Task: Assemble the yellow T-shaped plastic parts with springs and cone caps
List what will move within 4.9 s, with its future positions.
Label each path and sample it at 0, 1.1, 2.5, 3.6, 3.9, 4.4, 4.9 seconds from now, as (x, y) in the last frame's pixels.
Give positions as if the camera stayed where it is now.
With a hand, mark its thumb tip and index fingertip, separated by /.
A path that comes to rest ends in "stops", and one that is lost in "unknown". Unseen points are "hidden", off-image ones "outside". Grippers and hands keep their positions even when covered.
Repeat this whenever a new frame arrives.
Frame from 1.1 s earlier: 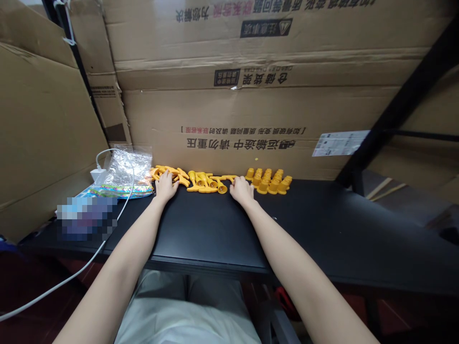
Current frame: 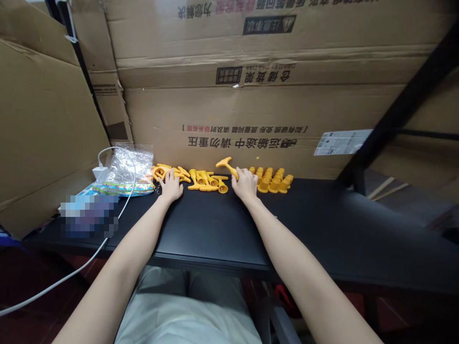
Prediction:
yellow T-shaped plastic handle: (227, 164) (196, 173) (196, 176) (195, 177) (180, 175) (172, 168) hidden
yellow cone cap: (236, 174) (210, 177) (209, 180) (217, 177) (242, 174) (254, 186) (256, 185)
left hand: (182, 185)/(180, 179) (193, 178)/(194, 165) (193, 182)/(193, 170) (189, 182)/(189, 176) (180, 179)/(181, 174) (172, 177)/(175, 169) (178, 180)/(177, 171)
right hand: (234, 176)/(235, 169) (210, 181)/(207, 173) (210, 185)/(206, 180) (219, 180)/(216, 175) (240, 174)/(241, 171) (251, 184)/(254, 175) (220, 181)/(225, 182)

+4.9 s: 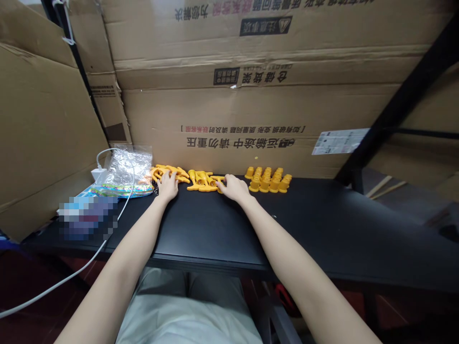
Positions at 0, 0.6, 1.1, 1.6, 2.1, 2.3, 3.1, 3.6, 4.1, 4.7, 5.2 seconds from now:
yellow T-shaped plastic handle: (217, 179) (222, 179) (221, 166) (218, 168) (207, 167) (197, 171) (196, 177) (197, 179) (199, 178) stops
yellow cone cap: (221, 187) (229, 184) (231, 175) (229, 176) (221, 175) (214, 177) stops
left hand: (177, 180)/(176, 172) (177, 179)/(175, 170) (174, 179)/(170, 170) (171, 181)/(174, 169) (183, 177)/(186, 163) (191, 178)/(193, 163) (193, 187)/(194, 175) (193, 184)/(193, 178) (195, 182)/(195, 176) (194, 182)/(194, 175) (194, 180)/(194, 166)
right hand: (219, 181)/(224, 183) (228, 184)/(233, 185) (228, 177)/(231, 176) (227, 178)/(229, 176) (220, 178)/(219, 174) (214, 180)/(211, 175) (215, 178)/(210, 178) (207, 185)/(208, 180) (212, 179)/(209, 177) stops

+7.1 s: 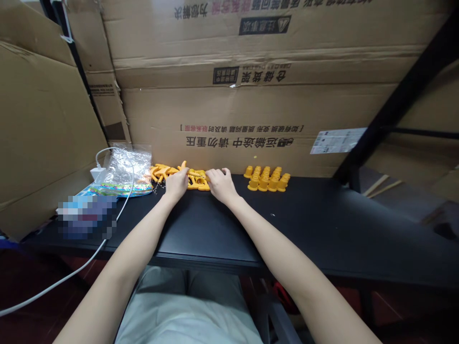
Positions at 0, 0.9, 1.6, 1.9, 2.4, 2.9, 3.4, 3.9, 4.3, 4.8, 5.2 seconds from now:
yellow T-shaped plastic handle: (189, 172) (165, 169) hidden hidden hidden hidden hidden hidden hidden hidden hidden
yellow cone cap: (208, 177) (245, 178) stops
yellow T-shaped plastic handle: hidden (207, 174) (207, 174) (207, 174) (210, 176) (216, 177) (203, 165) (190, 174) (195, 178) stops
yellow cone cap: hidden (212, 182) (212, 182) (212, 182) (215, 183) (223, 183) (216, 172) (205, 177) stops
left hand: (184, 175)/(187, 169) (170, 178)/(170, 168) (177, 179)/(175, 170) (177, 180)/(176, 169) (173, 181)/(174, 169) (180, 183)/(181, 174) (188, 179)/(189, 163) (187, 178)/(190, 170) (190, 183)/(192, 174) (191, 183)/(193, 174) (188, 181)/(188, 173)
right hand: (211, 180)/(206, 177) (244, 179)/(243, 173) (245, 180)/(245, 170) (236, 179)/(233, 167) (214, 184)/(214, 184) (224, 185)/(223, 181) (217, 176)/(215, 168) (207, 181)/(202, 174) (209, 181)/(204, 177) (209, 183)/(205, 179) (205, 183)/(203, 178)

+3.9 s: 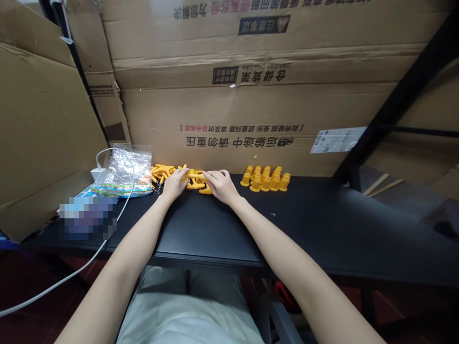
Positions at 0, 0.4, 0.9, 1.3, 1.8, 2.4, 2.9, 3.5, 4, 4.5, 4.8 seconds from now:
yellow T-shaped plastic handle: (190, 174) (195, 178) (195, 179) (193, 177) (187, 177) (166, 167) hidden hidden hidden hidden hidden
yellow cone cap: (205, 177) (208, 179) (209, 180) (206, 179) (211, 179) (215, 181) (233, 172) (246, 183) stops
yellow cone cap: (205, 177) (205, 177) (205, 177) (205, 177) (205, 177) (205, 177) (205, 177) (205, 177) (206, 177) (217, 178) (220, 182)
left hand: (187, 178)/(190, 170) (190, 183)/(192, 174) (191, 183)/(193, 174) (188, 181)/(189, 173) (186, 180)/(188, 174) (172, 176)/(172, 164) (174, 176)/(171, 167) (174, 177)/(174, 173) (179, 180)/(178, 172) (179, 179)/(176, 172) (185, 178)/(186, 172)
right hand: (208, 181)/(202, 174) (210, 181)/(205, 177) (209, 183)/(205, 179) (205, 183)/(203, 178) (213, 182)/(207, 178) (214, 183)/(212, 180) (230, 173)/(233, 172) (244, 183)/(250, 175) (213, 188)/(206, 186) (222, 189)/(213, 183) (220, 190)/(216, 188)

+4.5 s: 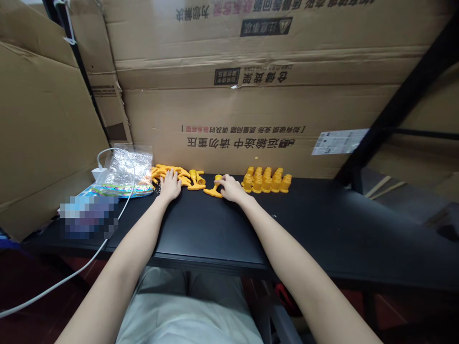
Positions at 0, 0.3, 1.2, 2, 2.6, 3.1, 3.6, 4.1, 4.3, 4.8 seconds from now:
yellow T-shaped plastic handle: (213, 192) (214, 193) (200, 184) (197, 185) (199, 182) stops
left hand: (180, 179)/(177, 172) (186, 178)/(187, 172) (198, 186)/(200, 180) (195, 189)/(197, 183) (197, 186)/(197, 179) stops
right hand: (223, 190)/(213, 183) (221, 191)/(216, 189) (209, 187)/(209, 185) (208, 186)/(207, 183) (212, 182)/(210, 179) (209, 186)/(208, 183) (210, 184)/(208, 182) stops

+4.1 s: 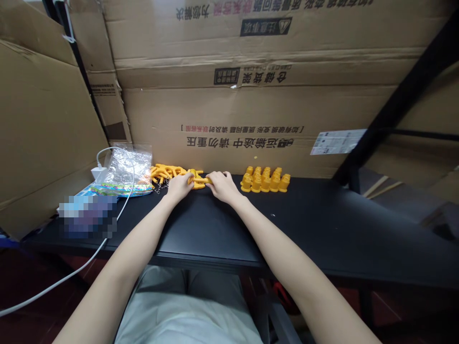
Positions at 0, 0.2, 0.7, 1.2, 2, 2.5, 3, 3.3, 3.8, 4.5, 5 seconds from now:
yellow T-shaped plastic handle: (196, 180) (197, 179) (197, 180) (188, 175) (163, 167) hidden hidden hidden hidden hidden hidden
yellow cone cap: (209, 181) (210, 180) (210, 180) (228, 174) (251, 188) stops
yellow T-shaped handle with cone cap: hidden hidden hidden hidden (199, 176) (199, 176) (199, 176) (201, 176) (206, 178) (210, 171) (197, 175)
left hand: (191, 182)/(192, 177) (192, 182)/(193, 177) (193, 183)/(194, 179) (185, 179)/(186, 175) (168, 175)/(170, 166) (174, 176)/(170, 168) (177, 178)/(174, 167) (179, 179)/(179, 172) (191, 185)/(195, 180) (190, 181)/(190, 180) (189, 178)/(191, 172)
right hand: (208, 183)/(206, 180) (209, 183)/(207, 180) (210, 182)/(208, 180) (225, 176)/(227, 173) (246, 182)/(254, 170) (241, 178)/(242, 171) (205, 189)/(198, 180) (202, 188)/(196, 181) (207, 184)/(207, 181) (219, 180)/(218, 172) (208, 179)/(202, 174)

